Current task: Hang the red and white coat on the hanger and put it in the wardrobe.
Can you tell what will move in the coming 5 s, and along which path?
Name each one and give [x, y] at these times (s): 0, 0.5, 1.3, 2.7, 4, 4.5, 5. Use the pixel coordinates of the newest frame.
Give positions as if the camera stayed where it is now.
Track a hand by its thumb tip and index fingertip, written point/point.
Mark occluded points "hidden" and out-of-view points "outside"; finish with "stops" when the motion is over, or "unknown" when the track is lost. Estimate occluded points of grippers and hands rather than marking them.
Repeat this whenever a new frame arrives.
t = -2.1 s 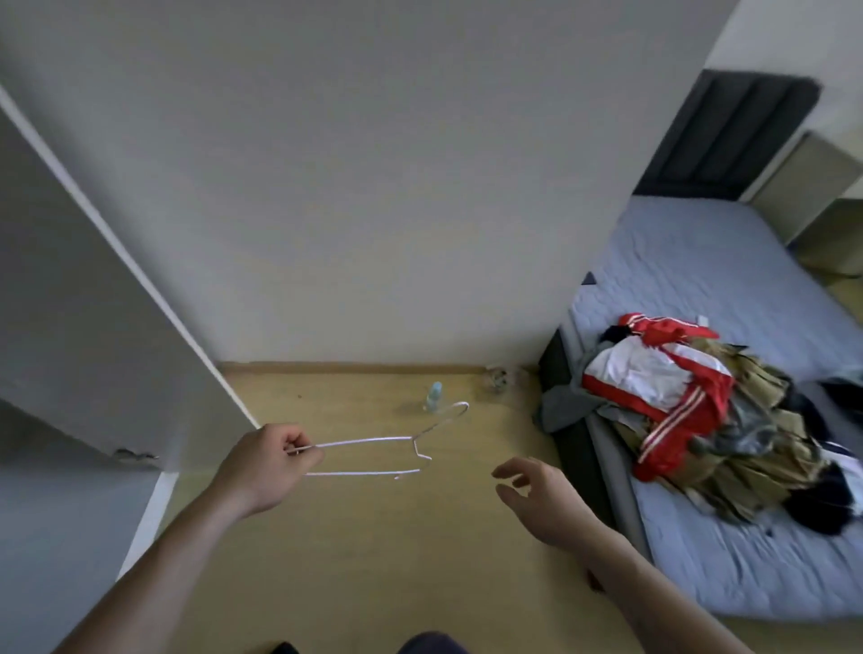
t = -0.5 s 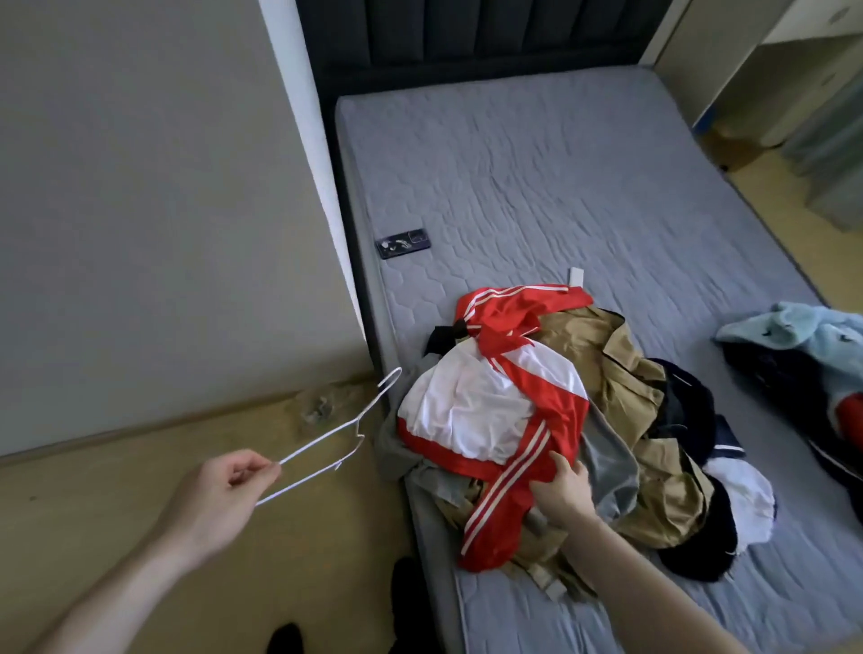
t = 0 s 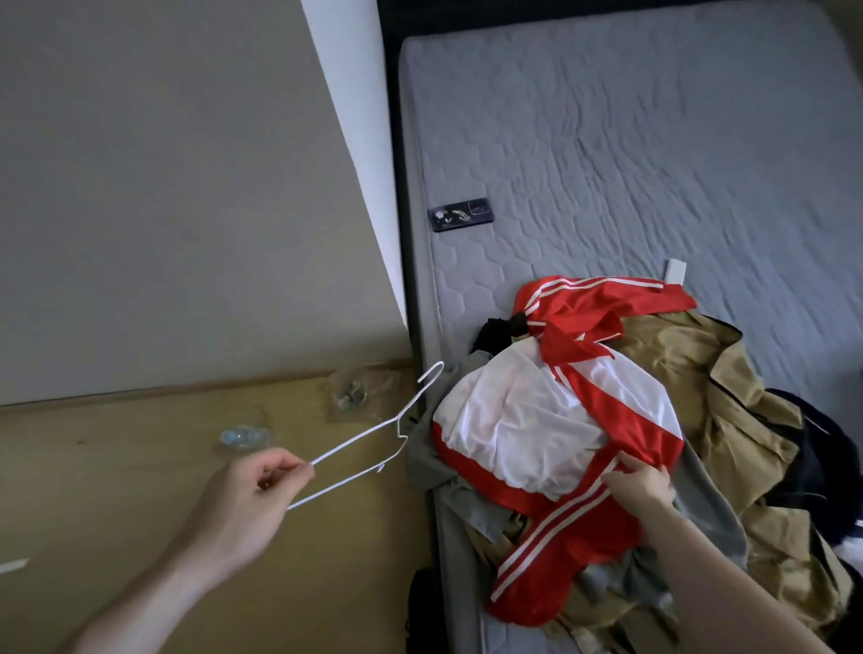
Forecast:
white wire hanger: [367, 448] [323, 482] hidden hidden hidden hidden hidden
red and white jacket: [560, 425] [537, 432] hidden hidden hidden hidden hidden
left hand: [310, 468]/[314, 484] [257, 515]/[257, 531] unknown
right hand: [608, 474]/[616, 457] [591, 471]/[587, 470] unknown

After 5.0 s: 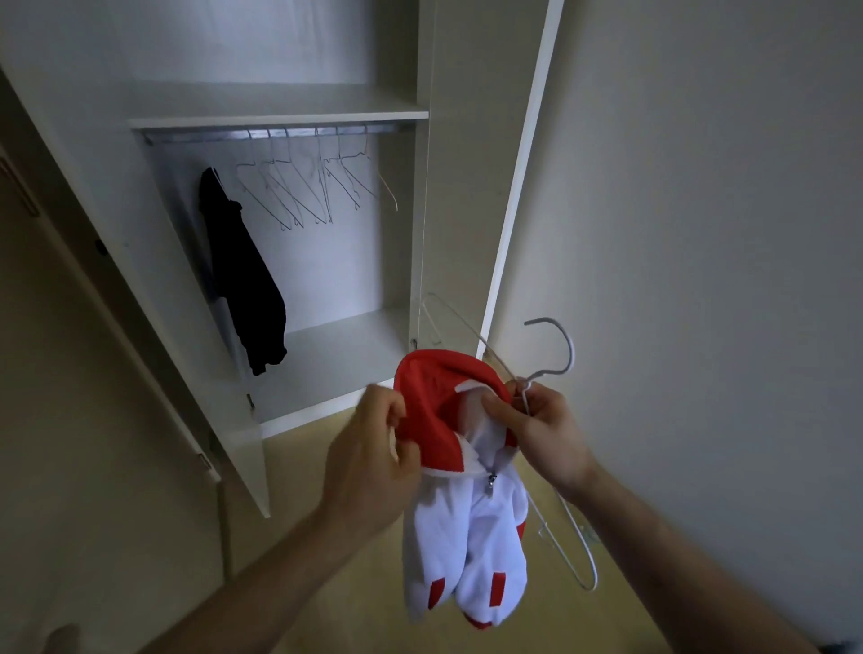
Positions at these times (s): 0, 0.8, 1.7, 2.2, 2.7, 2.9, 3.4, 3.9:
white wire hanger: [519, 432] [582, 417] [535, 425] [502, 456] [485, 422] [492, 421] [514, 423] [500, 427]
red and white jacket: [458, 485] [482, 500] [467, 553] [456, 548] [484, 532] [487, 527] [477, 543] [461, 543]
left hand: [404, 441]/[405, 423] [461, 528]/[447, 537] [486, 435]/[483, 456] [459, 443]/[456, 463] [453, 458]/[458, 469] [458, 451]/[459, 466] [468, 451]/[466, 463] [450, 456]/[449, 463]
right hand: [487, 395]/[506, 422] [563, 362]/[558, 379] [515, 447]/[501, 387] [501, 438]/[498, 448] [497, 420]/[492, 428] [505, 422]/[499, 428] [521, 419]/[518, 423] [509, 429]/[505, 440]

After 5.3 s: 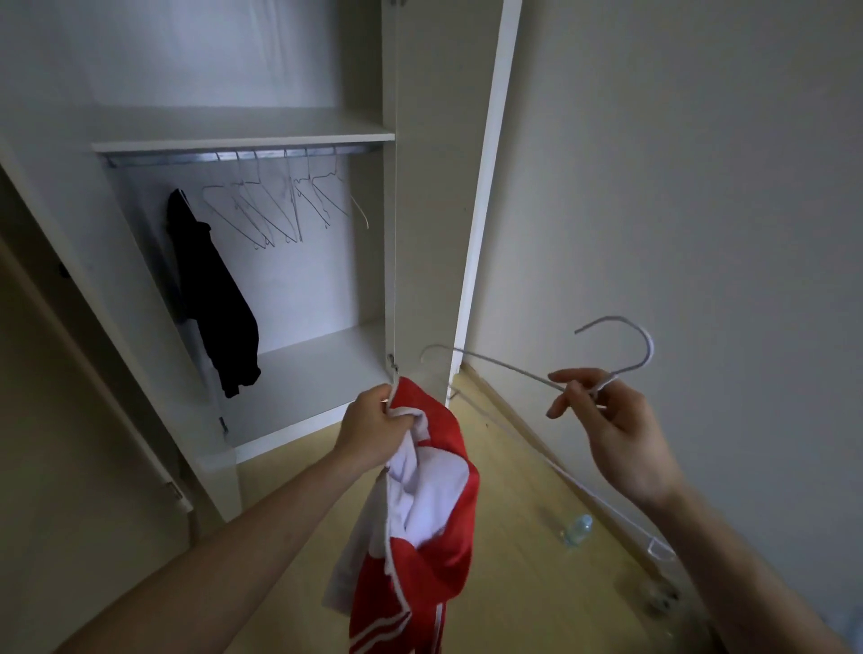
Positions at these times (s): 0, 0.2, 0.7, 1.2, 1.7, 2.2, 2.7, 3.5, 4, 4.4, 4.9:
white wire hanger: [560, 418] [555, 440] [495, 434] [494, 444] [505, 377] [518, 334] [466, 321] [473, 287] [461, 309] [425, 298] [435, 288]
red and white jacket: [411, 519] [396, 499] [388, 449] [414, 491] [411, 442] [406, 418] [417, 440] [423, 413] [418, 422] [420, 417] [412, 412]
left hand: [410, 412]/[397, 419] [395, 409]/[389, 403] [418, 376]/[408, 363] [452, 407]/[461, 392] [423, 330]/[427, 343] [447, 277]/[437, 288] [389, 302]/[354, 323] [387, 284]/[349, 306] [378, 308]/[339, 320] [342, 296]/[316, 325] [348, 276]/[318, 306]
right hand: [572, 379]/[552, 386] [576, 384]/[554, 394] [512, 392]/[501, 416] [511, 379]/[509, 420] [548, 420]/[561, 425] [498, 415]/[493, 421] [606, 400]/[594, 383] [587, 415]/[589, 404] [603, 383]/[608, 379] [614, 353]/[598, 352] [618, 354]/[607, 355]

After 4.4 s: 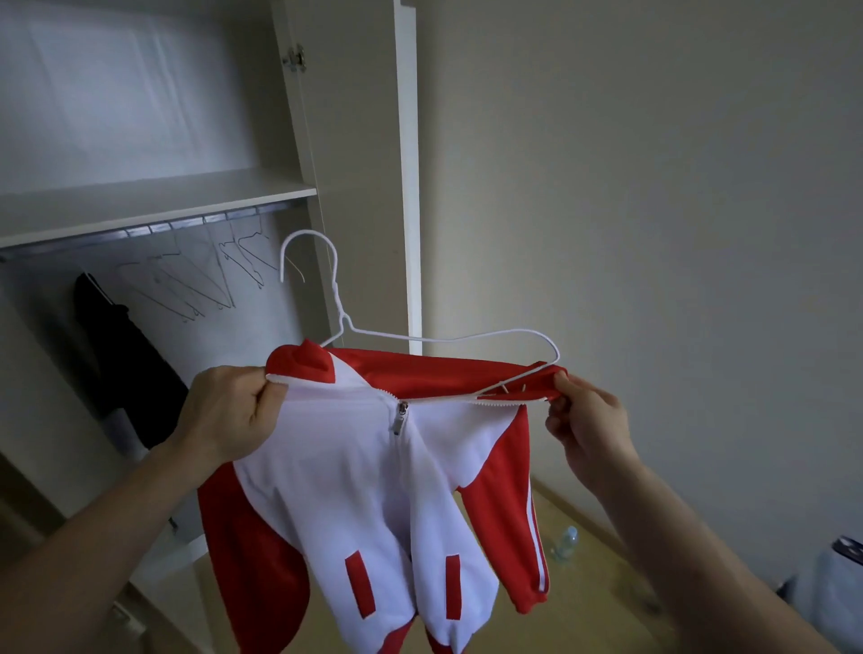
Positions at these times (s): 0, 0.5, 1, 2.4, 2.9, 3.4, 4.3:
white wire hanger: [364, 357] [372, 348] [372, 373] [379, 367] [351, 359] [375, 371] [384, 385]
red and white jacket: [378, 485] [368, 483] [376, 500] [388, 508] [378, 508] [376, 469] [388, 505]
left hand: [275, 373]/[252, 408] [277, 352]/[250, 389] [290, 388]/[250, 421] [337, 380]/[342, 387] [332, 355]/[340, 356] [372, 363]/[339, 385] [384, 353]/[351, 390]
right hand: [555, 379]/[540, 381] [559, 379]/[548, 383] [557, 378]/[552, 381] [594, 343]/[575, 358] [555, 351]/[536, 352] [571, 308]/[559, 332] [503, 418]/[523, 407]

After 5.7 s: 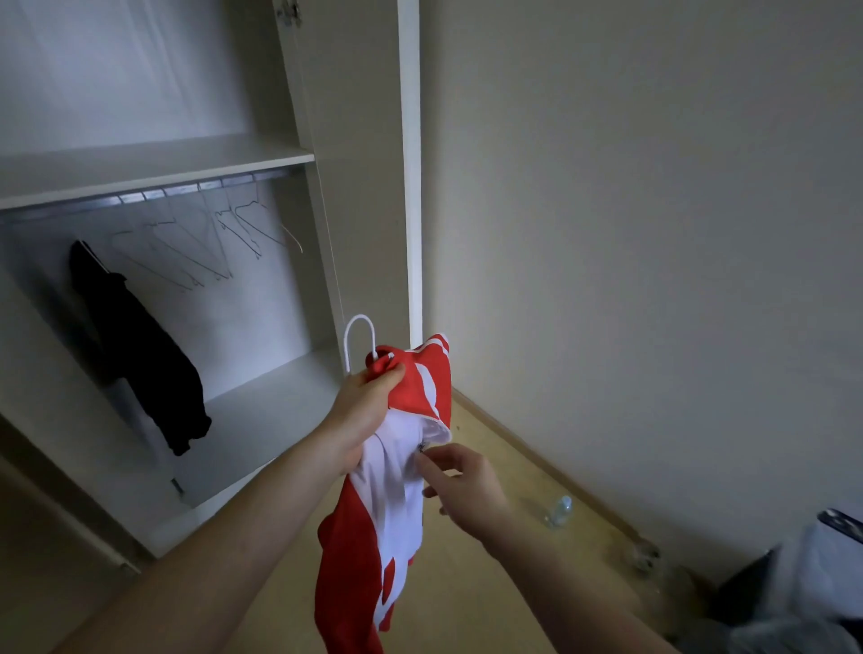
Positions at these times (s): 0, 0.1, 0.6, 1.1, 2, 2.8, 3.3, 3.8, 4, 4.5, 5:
white wire hanger: [378, 364] [373, 365] [358, 364] [401, 366] [372, 322] [238, 282] [213, 249] [170, 245] [155, 247] [147, 244] [134, 223]
red and white jacket: [384, 485] [383, 487] [387, 495] [404, 500] [371, 460] [266, 407] [242, 376] [200, 381] [187, 385] [192, 373] [188, 346]
bunch of wire hangers: [186, 251] [186, 251] [186, 251] [186, 251] [186, 251] [186, 251] [186, 251] [186, 251] [196, 251] [194, 260] [205, 254]
left hand: [402, 361]/[406, 369] [400, 362]/[404, 373] [376, 343]/[400, 367] [441, 430]/[406, 365] [399, 371]/[371, 336] [249, 299]/[239, 277] [181, 279]/[181, 290] [163, 286]/[170, 294] [151, 286]/[160, 302] [148, 279]/[158, 283] [139, 260]/[145, 261]
right hand: [415, 454]/[417, 460] [413, 456]/[415, 462] [429, 418]/[424, 442] [447, 374]/[454, 390] [398, 326]/[401, 345] [271, 302]/[271, 309] [241, 263]/[238, 266] [193, 258]/[196, 251] [176, 260]/[188, 258] [170, 267]/[183, 274] [211, 252]/[214, 260]

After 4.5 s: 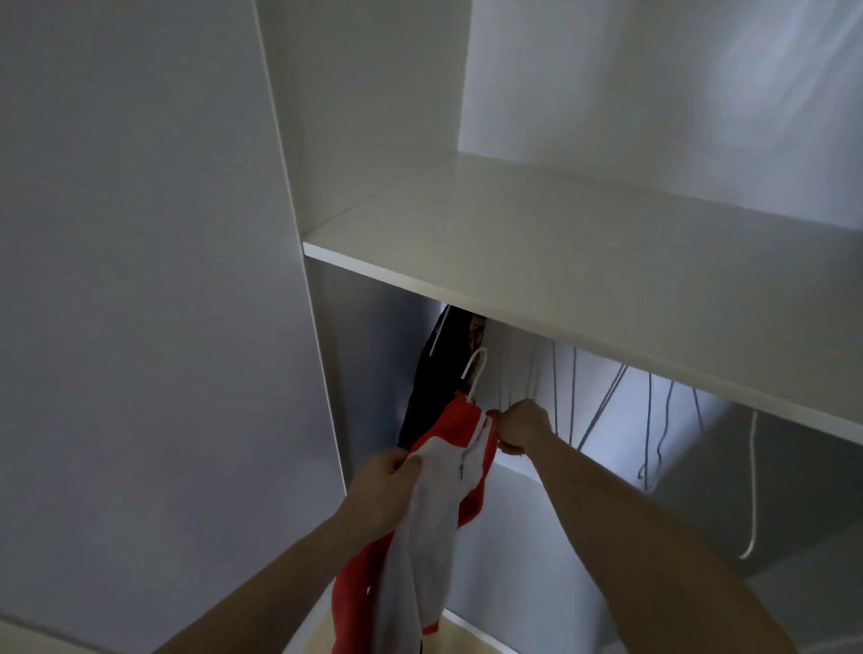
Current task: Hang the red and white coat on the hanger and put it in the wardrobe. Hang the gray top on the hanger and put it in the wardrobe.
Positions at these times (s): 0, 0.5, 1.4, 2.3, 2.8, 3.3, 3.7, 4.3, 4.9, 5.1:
white wire hanger: [469, 394] [494, 337] hidden hidden hidden hidden hidden hidden hidden hidden
red and white jacket: [418, 519] [456, 468] [426, 482] [469, 404] [452, 431] [471, 424] [471, 424] [471, 424] hidden hidden
pale wire hanger: hidden [546, 392] [569, 413] [588, 406] [562, 406] [532, 413] [537, 523] outside hidden hidden
bunch of wire hangers: [550, 391] [568, 402] [590, 411] [628, 415] [606, 423] [606, 423] [606, 423] [606, 423] hidden hidden
left hand: [417, 453]/[413, 483] [454, 391]/[452, 408] [453, 379]/[448, 378] [456, 343]/[458, 353] [467, 360]/[468, 369] [454, 389]/[453, 377] [476, 449]/[481, 432] outside unknown
right hand: [496, 407]/[501, 430] [566, 434]/[558, 452] [594, 433]/[588, 453] [598, 422]/[589, 443] [557, 427]/[561, 453] [527, 443]/[526, 472] [571, 596]/[565, 631] outside unknown

